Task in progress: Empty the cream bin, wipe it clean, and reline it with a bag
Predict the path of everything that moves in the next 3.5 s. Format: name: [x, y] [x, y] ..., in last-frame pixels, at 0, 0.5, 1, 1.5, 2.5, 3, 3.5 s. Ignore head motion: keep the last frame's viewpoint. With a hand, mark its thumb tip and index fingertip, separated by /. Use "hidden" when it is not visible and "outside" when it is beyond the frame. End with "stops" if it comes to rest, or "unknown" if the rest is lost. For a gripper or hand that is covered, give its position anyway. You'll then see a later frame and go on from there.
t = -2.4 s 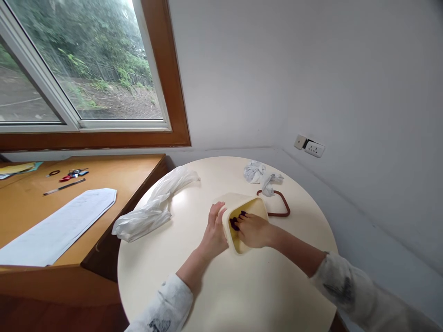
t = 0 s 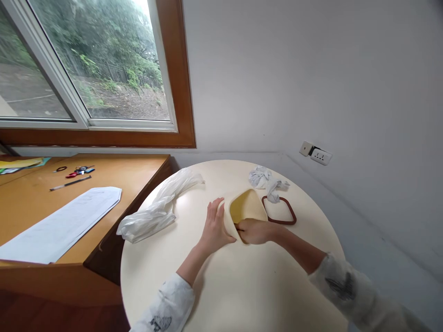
cream plastic bin: [244, 211] [233, 211] [238, 207] [245, 214] [235, 207] [226, 209] [227, 201]
purple cloth: [237, 227] [245, 224] [235, 224] [234, 220] [262, 200] [216, 187] [232, 226]
left hand: [237, 234]/[226, 202] [227, 234]/[213, 192] [235, 227]/[215, 201] [235, 235]/[226, 206] [233, 228]/[213, 196] [229, 226]/[208, 195] [229, 225]/[207, 193]
right hand: [237, 233]/[238, 239] [252, 225]/[249, 231] [238, 226]/[237, 234] [240, 232]/[240, 232] [263, 198]/[256, 195] [220, 191]/[208, 182] [240, 216]/[229, 228]

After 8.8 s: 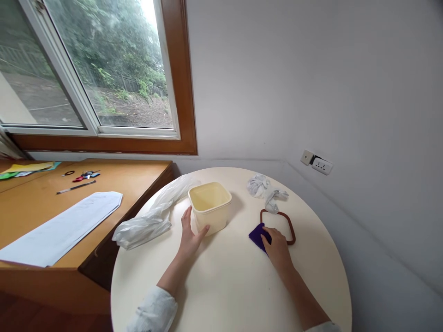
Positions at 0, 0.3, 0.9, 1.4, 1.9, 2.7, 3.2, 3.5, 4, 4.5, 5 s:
purple cloth: [260, 237] [255, 240] [242, 257] [232, 280] [240, 283] [249, 278] [250, 289] [258, 285] [267, 284] [259, 290] [241, 291]
brown bin rim ring: [278, 227] [274, 230] [262, 238] [249, 249] [246, 246] [248, 247] [253, 251] [254, 251] [256, 258] [255, 255] [244, 249]
left hand: [208, 224]/[194, 206] [205, 227]/[190, 212] [206, 241]/[207, 245] [226, 253]/[237, 246] [222, 260]/[229, 259] [235, 270]/[236, 272] [233, 266]/[240, 271] [236, 276]/[240, 268] [242, 291]/[233, 273] [237, 269]/[243, 274] [231, 282]/[242, 276]
right hand: [265, 234]/[261, 228] [260, 237]/[257, 232] [249, 251]/[244, 246] [238, 271]/[231, 266] [247, 273]/[239, 274] [250, 271]/[240, 268] [249, 279]/[240, 272] [253, 278]/[250, 276] [263, 276]/[259, 278] [255, 284]/[252, 281] [238, 283]/[238, 280]

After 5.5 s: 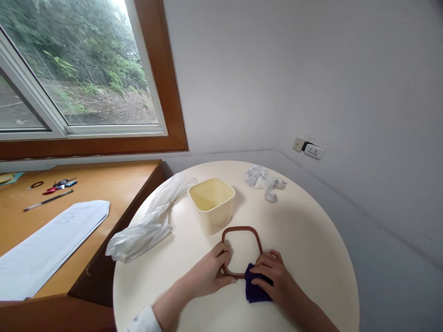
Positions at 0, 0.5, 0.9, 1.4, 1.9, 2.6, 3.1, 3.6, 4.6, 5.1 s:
purple cloth: [258, 284] [257, 286] [256, 285] [255, 288] [251, 295] [260, 283] [262, 278] [285, 253] [302, 247] [302, 247]
brown bin rim ring: [242, 252] [239, 252] [240, 249] [241, 252] [238, 255] [234, 255] [235, 254] [234, 252] [254, 264] [297, 215]
left hand: [234, 282]/[226, 270] [232, 286]/[222, 269] [232, 279]/[233, 277] [225, 278]/[232, 277] [223, 287]/[233, 286] [239, 294]/[225, 286] [233, 282]/[224, 281] [228, 277]/[227, 280] [224, 268]/[230, 253] [217, 254]/[218, 258]
right hand: [253, 277]/[251, 276] [252, 282]/[251, 278] [251, 280]/[250, 279] [251, 288]/[251, 279] [243, 291]/[245, 284] [255, 277]/[256, 272] [262, 268]/[258, 266] [286, 245]/[281, 236] [277, 273]/[272, 277] [302, 226]/[300, 227]

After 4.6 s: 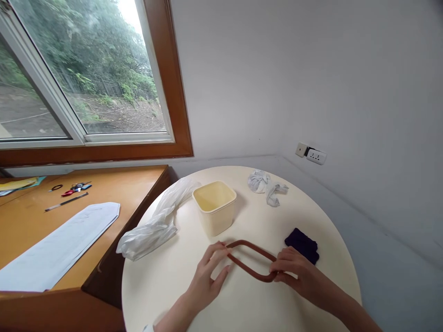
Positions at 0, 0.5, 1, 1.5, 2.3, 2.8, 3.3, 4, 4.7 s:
cream plastic bin: [215, 208] [215, 208] [215, 208] [232, 205] [237, 220] stops
brown bin rim ring: [252, 260] [297, 218] [296, 220] [299, 228] [303, 234] stops
white plastic bag: [156, 224] [156, 224] [156, 224] [156, 224] [171, 216] [186, 274] [212, 291] [293, 137] [270, 156]
left hand: [225, 267]/[231, 252] [219, 253]/[220, 257] [217, 232]/[195, 213] [230, 226]/[215, 205] [179, 225]/[178, 211] [197, 228]/[200, 232] [194, 215]/[210, 222] [215, 182]/[204, 157] [229, 193]/[229, 191]
right hand: [275, 272]/[271, 277] [303, 230]/[301, 231] [300, 230]/[298, 232] [294, 239]/[290, 236] [268, 261]/[258, 261] [226, 275]/[223, 235] [214, 252]/[201, 241] [305, 125]/[311, 120] [269, 147]/[272, 139]

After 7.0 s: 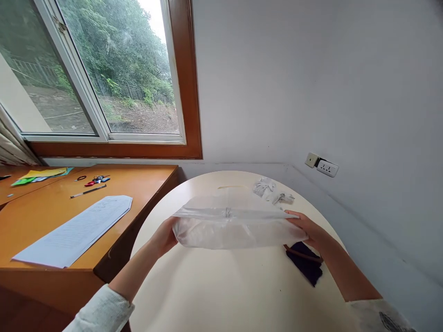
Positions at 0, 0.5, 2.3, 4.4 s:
cream plastic bin: [234, 208] [234, 208] [234, 208] [240, 232]
white plastic bag: [233, 224] [234, 223] [234, 223] [239, 254]
right hand: [284, 217]/[281, 213] [267, 226]/[267, 200] [261, 192]/[260, 187] [266, 248]/[259, 208]

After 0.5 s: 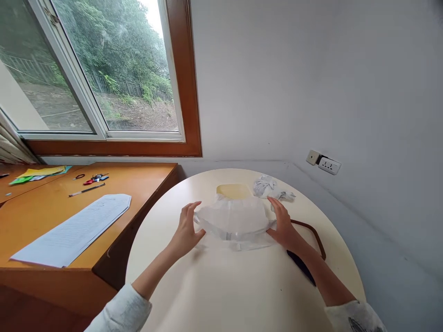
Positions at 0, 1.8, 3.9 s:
cream plastic bin: [234, 203] [234, 203] [239, 232]
white plastic bag: [233, 222] [234, 222] [239, 254]
left hand: [204, 227]/[201, 203] [211, 190]/[207, 183] [220, 247]/[210, 206]
right hand: [267, 225]/[268, 199] [261, 190]/[260, 185] [266, 248]/[260, 207]

